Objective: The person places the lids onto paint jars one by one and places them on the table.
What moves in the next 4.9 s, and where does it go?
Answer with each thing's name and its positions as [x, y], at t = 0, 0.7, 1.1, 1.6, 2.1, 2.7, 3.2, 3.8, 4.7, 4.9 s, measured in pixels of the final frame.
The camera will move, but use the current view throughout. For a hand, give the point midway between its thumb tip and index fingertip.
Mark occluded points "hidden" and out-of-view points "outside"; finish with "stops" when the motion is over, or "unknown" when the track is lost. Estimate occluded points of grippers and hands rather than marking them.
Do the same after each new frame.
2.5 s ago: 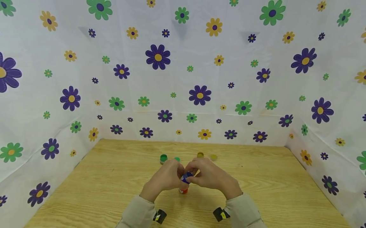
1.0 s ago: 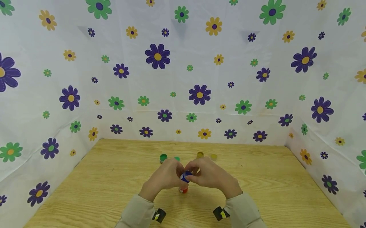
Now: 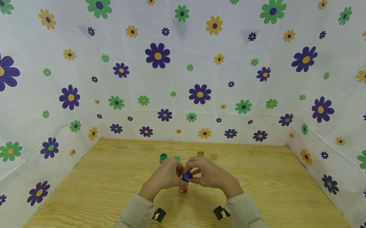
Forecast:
blue paint jar: [185, 178] [184, 175] [180, 168] [173, 172] [171, 179] stops
blue jar lid: [188, 175] [188, 173] [182, 165] [175, 170] [172, 175] stops
left hand: [182, 177] [182, 176] [177, 167] [170, 171] [167, 176] [165, 177] [159, 164] [158, 157] [160, 160] [160, 163]
right hand: [180, 174] [180, 172] [182, 163] [184, 161] [184, 162] [184, 163] [184, 164] [185, 164] [179, 158] [173, 157]

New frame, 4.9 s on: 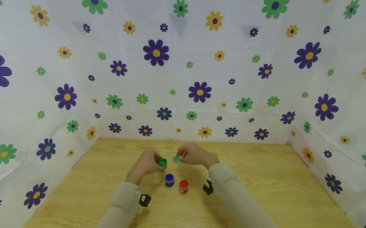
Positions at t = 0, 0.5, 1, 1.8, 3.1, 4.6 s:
green paint jar: [162, 163] [163, 164] [169, 165] [182, 172] [187, 176] [186, 176]
green jar lid: [176, 159] [178, 158] [183, 158] [198, 171] [192, 172] [189, 173]
left hand: [160, 163] [160, 165] [166, 164] [179, 171] [185, 176] [184, 176]
right hand: [173, 156] [171, 157] [174, 157] [187, 169] [183, 171] [182, 170]

